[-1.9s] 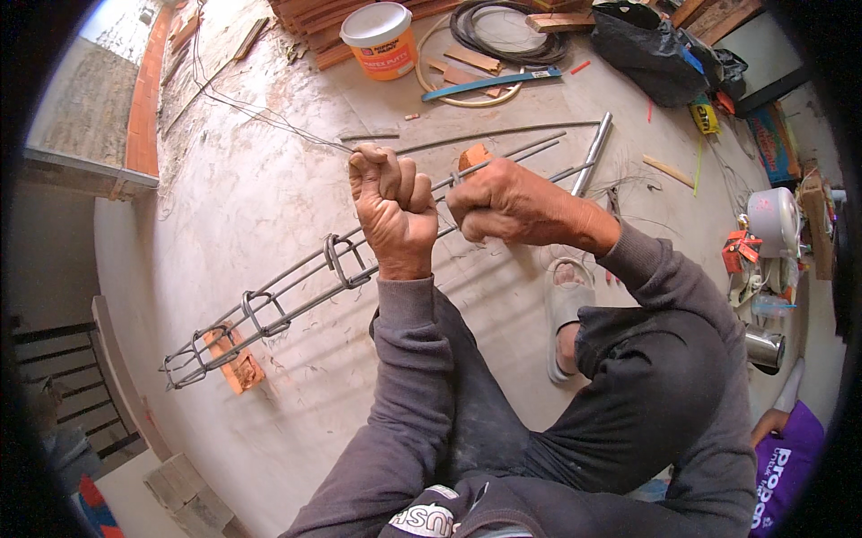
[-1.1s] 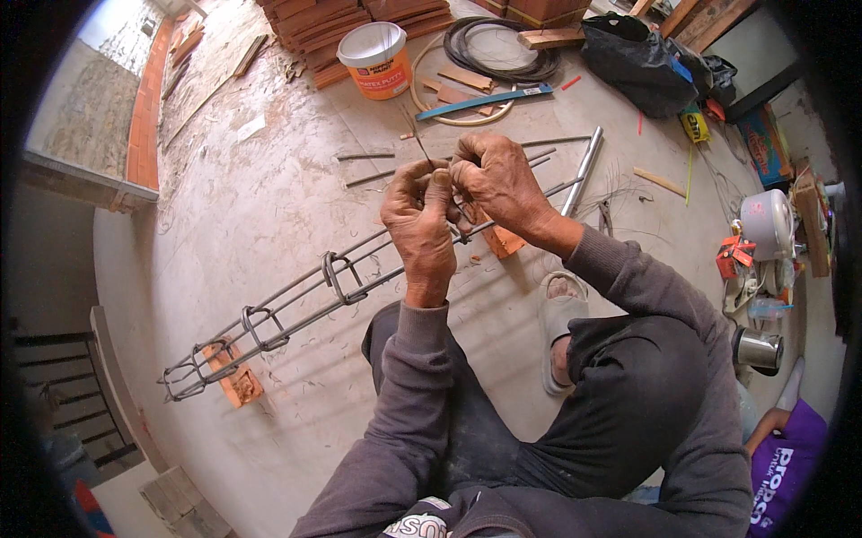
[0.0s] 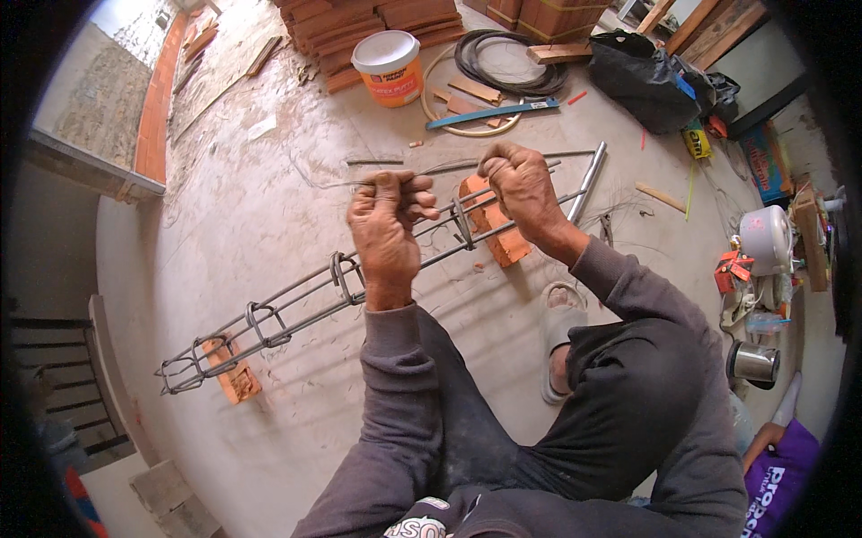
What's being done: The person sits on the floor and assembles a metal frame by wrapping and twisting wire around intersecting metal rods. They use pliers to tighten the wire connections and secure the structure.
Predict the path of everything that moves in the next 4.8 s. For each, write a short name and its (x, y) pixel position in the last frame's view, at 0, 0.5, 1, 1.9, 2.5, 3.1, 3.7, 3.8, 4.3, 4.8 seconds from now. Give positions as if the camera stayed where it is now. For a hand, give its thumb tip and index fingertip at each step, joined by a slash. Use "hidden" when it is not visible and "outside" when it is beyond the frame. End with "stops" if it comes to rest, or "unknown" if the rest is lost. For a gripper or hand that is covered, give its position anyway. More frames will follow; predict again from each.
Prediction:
bundle of thin tie wire: (438, 171) (497, 186) (486, 190) (459, 178) (491, 166) (475, 188) (479, 157) (486, 157) (537, 176) (491, 197)
left hand: (386, 172)/(409, 173) (497, 185)/(509, 191) (466, 178)/(479, 186) (401, 171)/(422, 181) (450, 175)/(463, 182) (452, 175)/(467, 186) (401, 171)/(427, 179) (421, 174)/(447, 181) (486, 183)/(510, 207) (471, 182)/(485, 196)
right hand: (490, 161)/(484, 166) (524, 132)/(512, 135) (494, 160)/(491, 165) (494, 174)/(487, 184) (520, 141)/(513, 146) (485, 189)/(483, 193) (515, 152)/(509, 161) (525, 142)/(518, 146) (553, 128)/(544, 131) (502, 164)/(500, 172)

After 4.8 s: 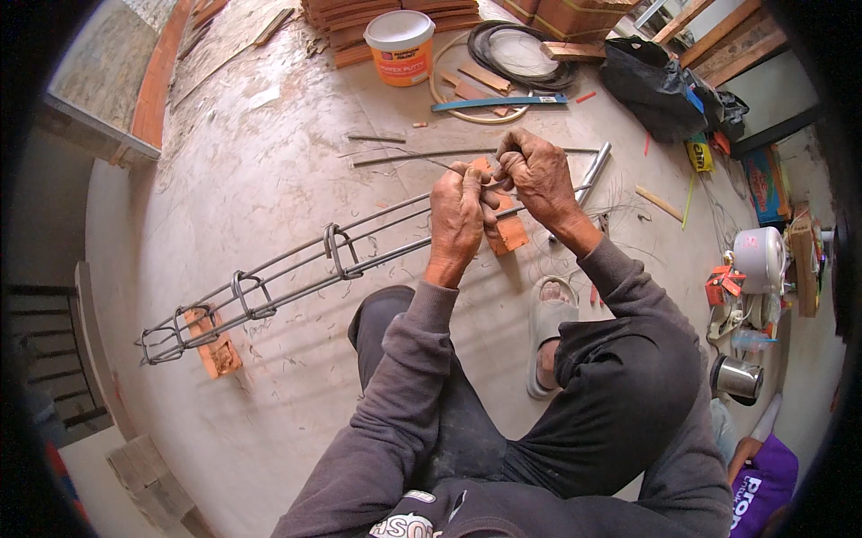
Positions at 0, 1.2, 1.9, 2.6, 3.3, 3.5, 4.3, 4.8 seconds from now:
bundle of thin tie wire: (493, 182) (464, 185) (501, 270) (510, 290) (502, 298) (500, 300) (504, 292) (484, 286)
left hand: (475, 165)/(487, 180) (412, 147)/(427, 155) (471, 160)/(497, 167) (502, 168)/(524, 189) (544, 224)/(557, 245) (542, 213)/(559, 222) (525, 198)/(537, 211) (539, 231)/(564, 220)
right hand: (507, 149)/(505, 158) (500, 198)/(495, 207) (529, 214)/(506, 200) (522, 126)/(535, 127) (558, 192)/(560, 194) (548, 170)/(555, 166) (531, 167)/(533, 181) (557, 196)/(556, 196)

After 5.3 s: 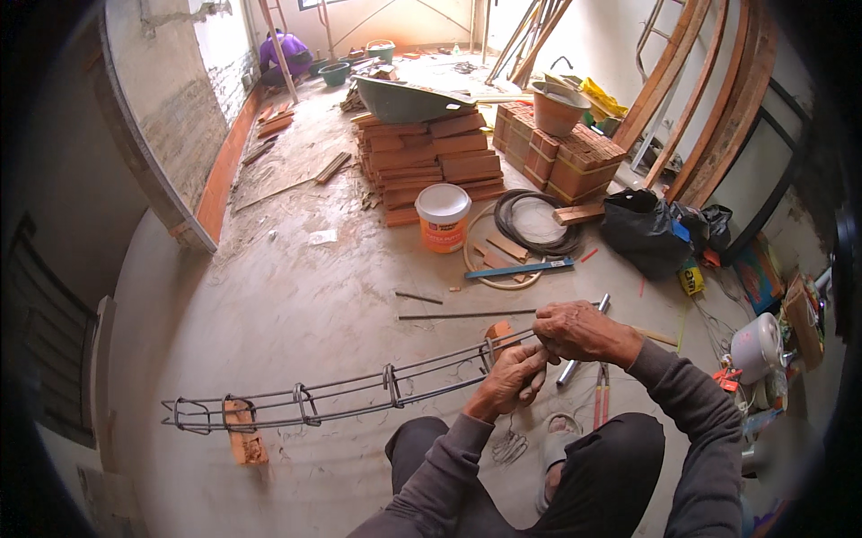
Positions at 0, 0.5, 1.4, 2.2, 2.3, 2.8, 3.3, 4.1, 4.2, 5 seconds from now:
bundle of thin tie wire: (510, 437) (500, 441) (577, 386) (560, 408) (560, 409) (560, 407) (557, 408) (549, 393) (549, 392) (543, 382)
left hand: (544, 351)/(554, 361) (535, 354)/(536, 355) (485, 321)/(491, 320) (474, 346)/(485, 331) (475, 346)/(486, 333) (470, 344)/(483, 334) (488, 385)/(481, 375) (505, 376)/(489, 371) stops
right hand: (549, 344)/(556, 336) (537, 336)/(535, 325) (515, 329)/(512, 332) (539, 352)/(525, 350) (538, 351)/(524, 351) (538, 351)/(527, 353) (540, 351)/(527, 354) (516, 337)/(512, 338) (509, 337)/(506, 336) (495, 338)/(496, 332)

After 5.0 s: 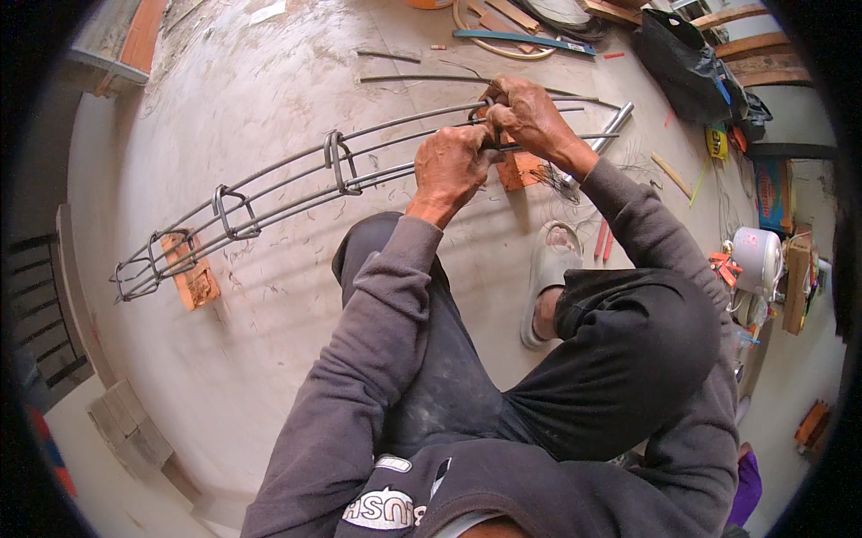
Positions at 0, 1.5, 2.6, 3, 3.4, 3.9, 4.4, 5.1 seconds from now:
bundle of thin tie wire: (555, 179) (559, 239) (503, 261) (541, 258) (555, 253) (539, 271) (531, 261) (557, 246)
left hand: (501, 156)/(485, 149) (482, 132)/(475, 143) (482, 143)/(474, 150) (481, 140)/(472, 143) (498, 137)/(473, 146) (487, 136)/(479, 145) (483, 141)/(477, 146) (495, 138)/(479, 140)
right hand: (495, 105)/(496, 98) (552, 195)/(572, 218) (479, 175)/(474, 201) (510, 198)/(494, 194) (511, 188)/(509, 181) (500, 189)/(489, 197) (493, 180)/(483, 186) (501, 172)/(499, 173)

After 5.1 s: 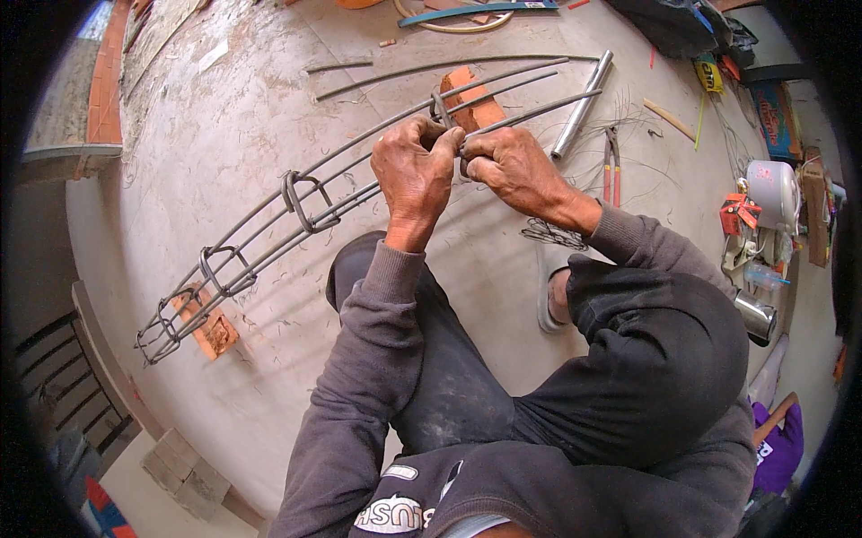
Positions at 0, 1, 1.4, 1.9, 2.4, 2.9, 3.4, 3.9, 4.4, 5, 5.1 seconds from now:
bundle of thin tie wire: (552, 233) (574, 110) (568, 93) (559, 88) (540, 83) (524, 178) (540, 204) (552, 219) (556, 213) (544, 182) (539, 182)
right hand: (474, 165)/(474, 166) (468, 112)/(470, 108) (455, 107)/(461, 99) (453, 103)/(463, 95) (451, 98)/(453, 96) (469, 119)/(461, 123) (485, 162)/(480, 144) (487, 150)/(477, 146) (491, 146)/(478, 139) (490, 144)/(497, 147) (483, 136)/(492, 145)

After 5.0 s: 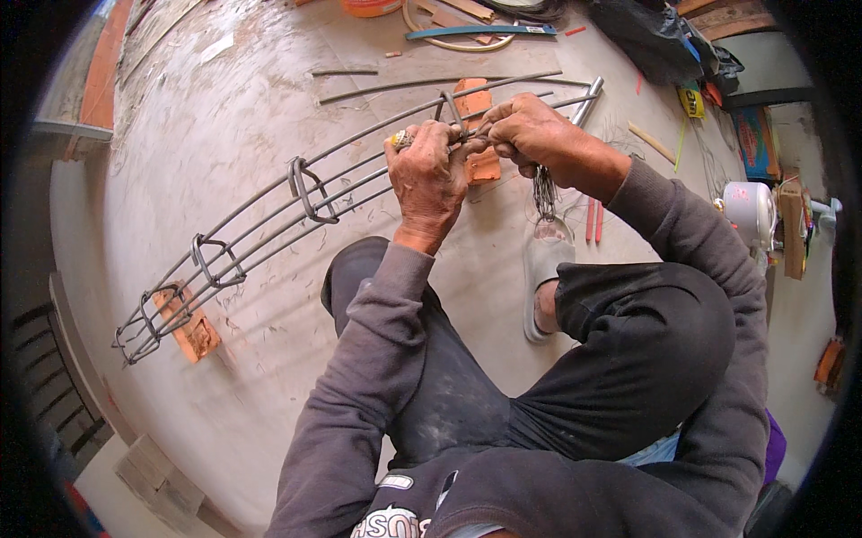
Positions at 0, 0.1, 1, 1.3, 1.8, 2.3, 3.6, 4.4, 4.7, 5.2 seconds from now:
bundle of thin tie wire: (544, 191) (540, 191) (444, 182) (434, 178) (431, 176) (398, 80) (515, 92) (492, 82) stops
left hand: (470, 148)/(458, 142) (469, 142)/(458, 137) (488, 151)/(462, 136) (468, 141)/(451, 139) (471, 142)/(460, 141) (462, 137)/(450, 136) (468, 129)/(458, 131) (463, 129)/(450, 133) stops
right hand: (496, 153)/(502, 157) (490, 145)/(499, 154) (479, 158)/(481, 183) (463, 138)/(431, 117) (461, 164)/(432, 137) (430, 112)/(437, 99) (501, 124)/(499, 122) (460, 177)/(487, 152) (481, 174)/(493, 155) (482, 184)/(493, 161)

